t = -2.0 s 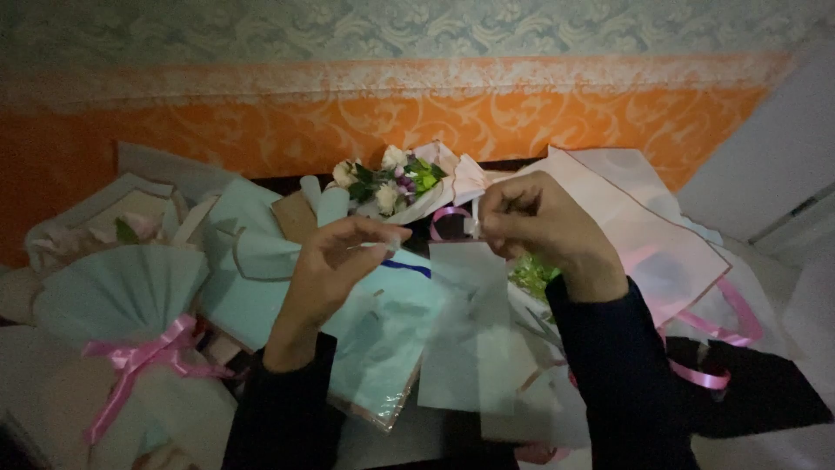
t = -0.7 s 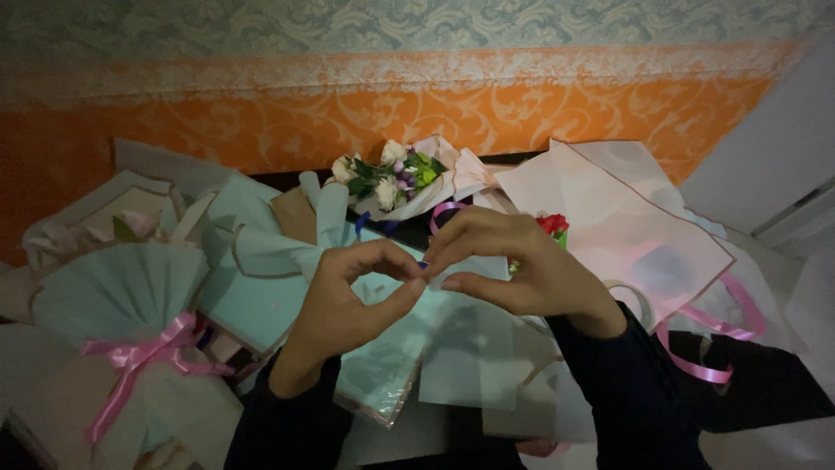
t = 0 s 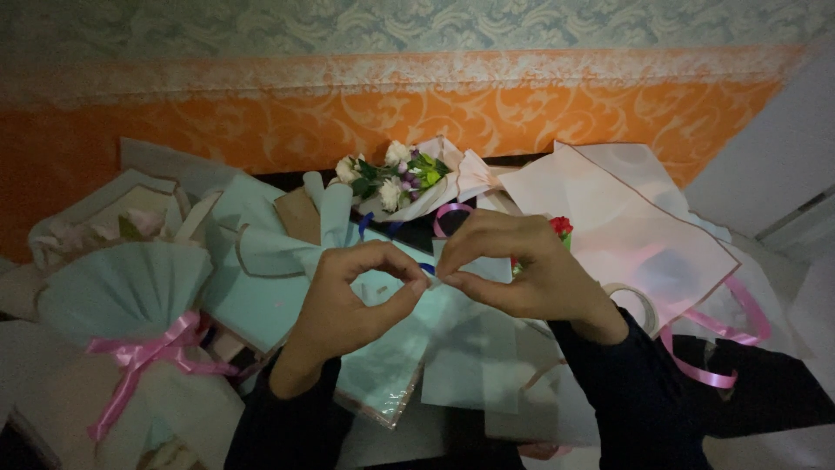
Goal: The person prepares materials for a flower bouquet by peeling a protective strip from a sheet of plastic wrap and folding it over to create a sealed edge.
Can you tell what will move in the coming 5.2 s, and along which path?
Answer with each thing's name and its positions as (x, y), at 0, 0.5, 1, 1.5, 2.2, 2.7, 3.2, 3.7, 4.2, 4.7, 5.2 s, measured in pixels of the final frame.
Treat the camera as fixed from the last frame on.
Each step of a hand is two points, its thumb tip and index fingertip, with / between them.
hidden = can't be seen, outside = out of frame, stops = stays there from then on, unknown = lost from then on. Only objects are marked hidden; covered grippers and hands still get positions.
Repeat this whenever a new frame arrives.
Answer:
clear adhesive tape strip: (432, 279) (422, 264) (428, 266) (431, 272) (441, 259) (438, 257) (446, 258) (455, 259) (454, 275) (444, 239) (436, 235)
left hand: (424, 283)/(425, 279) (383, 257)/(389, 254) (401, 267)/(410, 262) (420, 276)/(427, 272) (433, 295)/(439, 267) (417, 290)/(424, 262) (408, 312)/(431, 266) (418, 314)/(440, 264) (395, 335)/(439, 275) (392, 337)/(411, 241) (381, 320)/(402, 228)
right hand: (444, 282)/(436, 278) (462, 269)/(460, 269) (448, 269)/(444, 267) (447, 279)/(436, 268) (455, 288)/(442, 261) (457, 287)/(442, 245) (452, 260)/(452, 227) (449, 259)/(446, 226) (449, 293)/(439, 229) (450, 237)/(457, 213) (456, 248)/(443, 235)

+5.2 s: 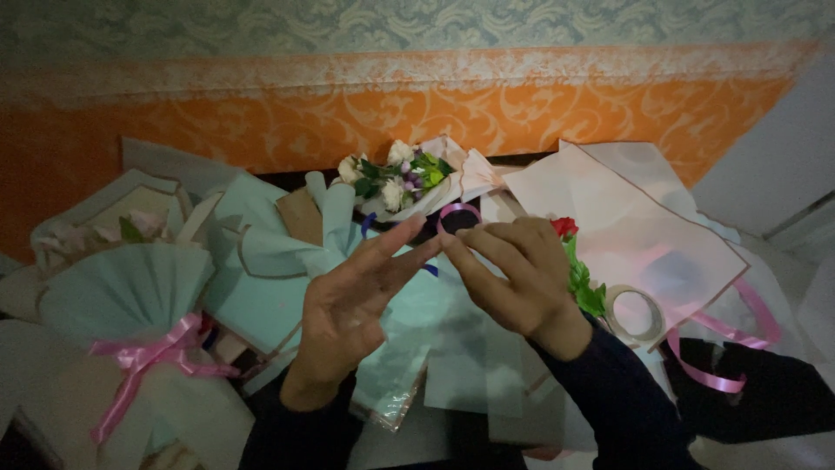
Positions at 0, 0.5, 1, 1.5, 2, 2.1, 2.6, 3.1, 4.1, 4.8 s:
clear adhesive tape strip: (440, 239) (410, 229) (435, 258) (454, 335) (440, 335) (443, 343) (447, 342) (443, 326) (449, 323) (448, 282)
left hand: (384, 327)/(404, 231) (342, 301)/(361, 221) (387, 332)/(421, 254) (381, 411)/(412, 316) (402, 401)/(413, 329) (410, 412)/(419, 338) (416, 406)/(426, 336) (412, 384)/(423, 323) (406, 363)/(418, 316) (383, 329)/(413, 263)
right hand: (460, 251)/(447, 238) (420, 303)/(415, 230) (444, 250)/(431, 249) (491, 321)/(495, 331) (454, 443)/(450, 444) (452, 446)/(451, 443) (458, 439)/(456, 441) (453, 442)/(451, 445) (485, 413)/(473, 405) (456, 285)/(459, 304)

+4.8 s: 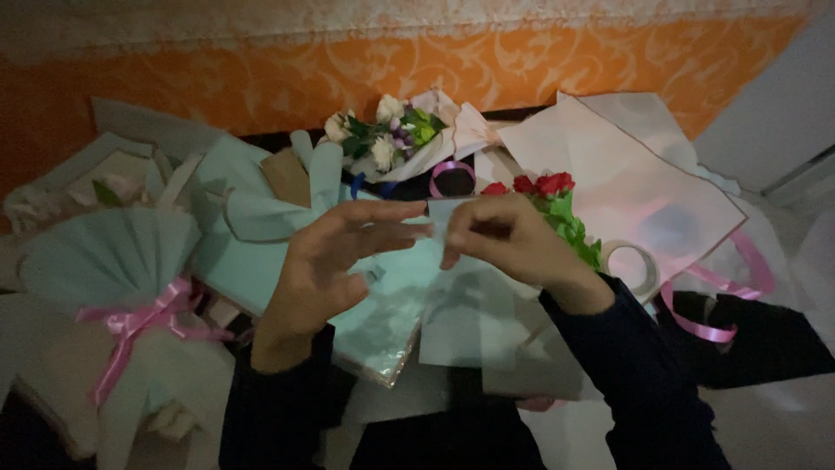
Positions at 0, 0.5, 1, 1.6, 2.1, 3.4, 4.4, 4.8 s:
clear adhesive tape strip: (437, 235) (437, 269) (437, 284) (440, 276) (438, 287) (437, 267) (422, 247) (425, 254)
left hand: (367, 281)/(399, 214) (425, 275)/(414, 260) (430, 289)/(431, 287) (436, 310)/(440, 275) (431, 291)/(434, 294) (418, 276)/(421, 276) (421, 248)/(418, 253) (421, 262)/(414, 257)
right hand: (446, 239)/(450, 259) (468, 266)/(462, 276) (450, 289)/(446, 296) (445, 281)/(458, 291) (443, 278)/(458, 305) (486, 248)/(472, 252) (425, 244)/(429, 224) (430, 244)/(429, 218)

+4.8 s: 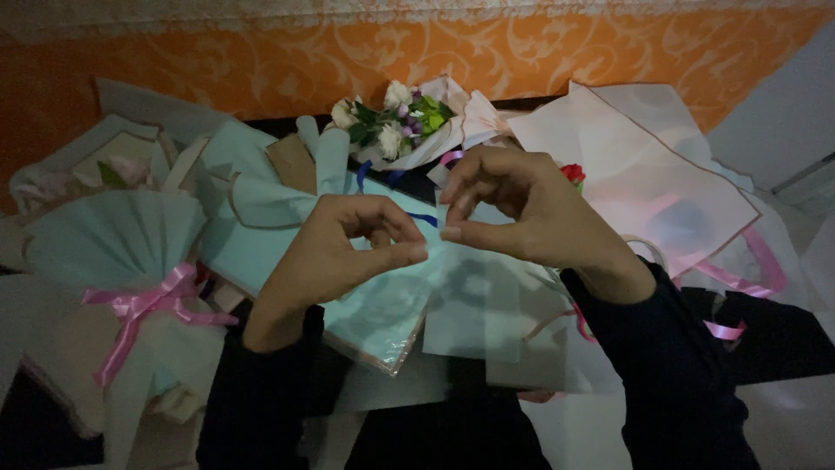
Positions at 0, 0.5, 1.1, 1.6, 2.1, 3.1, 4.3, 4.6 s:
clear adhesive tape strip: (436, 243) (444, 231) (471, 216) (467, 226) (461, 240) (412, 210) (382, 219) (382, 218)
left hand: (431, 252)/(424, 246) (381, 258)/(393, 259) (352, 240)/(364, 258) (353, 229)/(365, 254) (340, 228)/(338, 258) (295, 133)/(317, 148) (198, 54)/(221, 43) (274, 41)/(301, 38)
right hand: (443, 233)/(442, 206) (515, 161)/(539, 148) (642, 98)/(644, 67) (634, 116)/(638, 94) (603, 201)/(606, 178) (540, 201)/(525, 198) (494, 308)/(491, 261) (472, 335)/(478, 339)

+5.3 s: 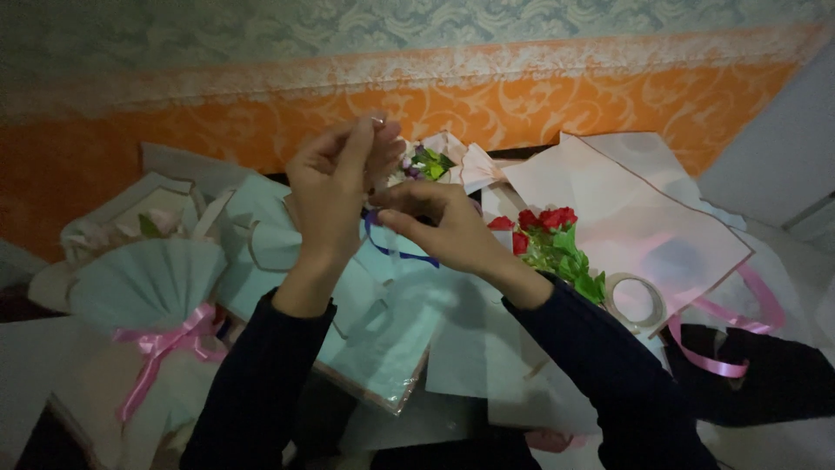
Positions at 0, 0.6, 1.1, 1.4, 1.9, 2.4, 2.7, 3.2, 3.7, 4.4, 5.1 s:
clear adhesive tape strip: (374, 196) (380, 210) (387, 220) (389, 216) (385, 221) (396, 224) (386, 231) (401, 240) (406, 230) (401, 225) (417, 231)
left hand: (371, 117)/(385, 120) (336, 115)/(348, 108) (324, 106)/(338, 101) (323, 106)/(340, 101) (326, 117)/(348, 107) (333, 173)/(366, 150) (341, 203)/(372, 173) (337, 217)/(365, 192) (301, 234)/(307, 257) (299, 231)/(307, 248) (335, 241)/(353, 265)
right hand: (373, 212)/(366, 197) (428, 321)/(416, 315) (454, 340)/(445, 335) (451, 319)/(441, 318) (445, 326)/(432, 312) (445, 269)/(423, 285) (429, 256)/(401, 284) (439, 260)/(432, 277) (503, 218)/(495, 230) (502, 211)/(497, 217) (505, 197)/(501, 212)

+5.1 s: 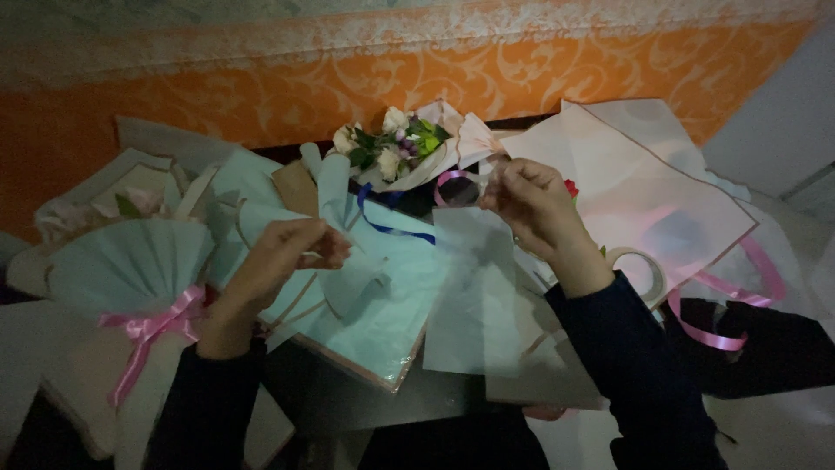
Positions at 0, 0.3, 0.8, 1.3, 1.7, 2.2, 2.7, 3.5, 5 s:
clear adhesive tape strip: (411, 206) (416, 192) (442, 220) (401, 208) (418, 206) (423, 211) (429, 212) (422, 229) (452, 163)
left hand: (324, 219)/(344, 243) (384, 201)/(388, 187) (433, 214)/(437, 237) (175, 212)/(195, 211) (181, 232)/(184, 232) (112, 300)/(128, 314) (103, 337)/(119, 338) (60, 386)/(85, 386) (412, 190)/(424, 178)
right hand: (504, 169)/(500, 185) (444, 196)/(450, 208) (450, 225)/(451, 214) (610, 164)/(603, 136) (674, 148)/(677, 119) (702, 127)/(713, 98) (671, 126)/(697, 108) (646, 134)/(678, 112) (484, 183)/(471, 143)

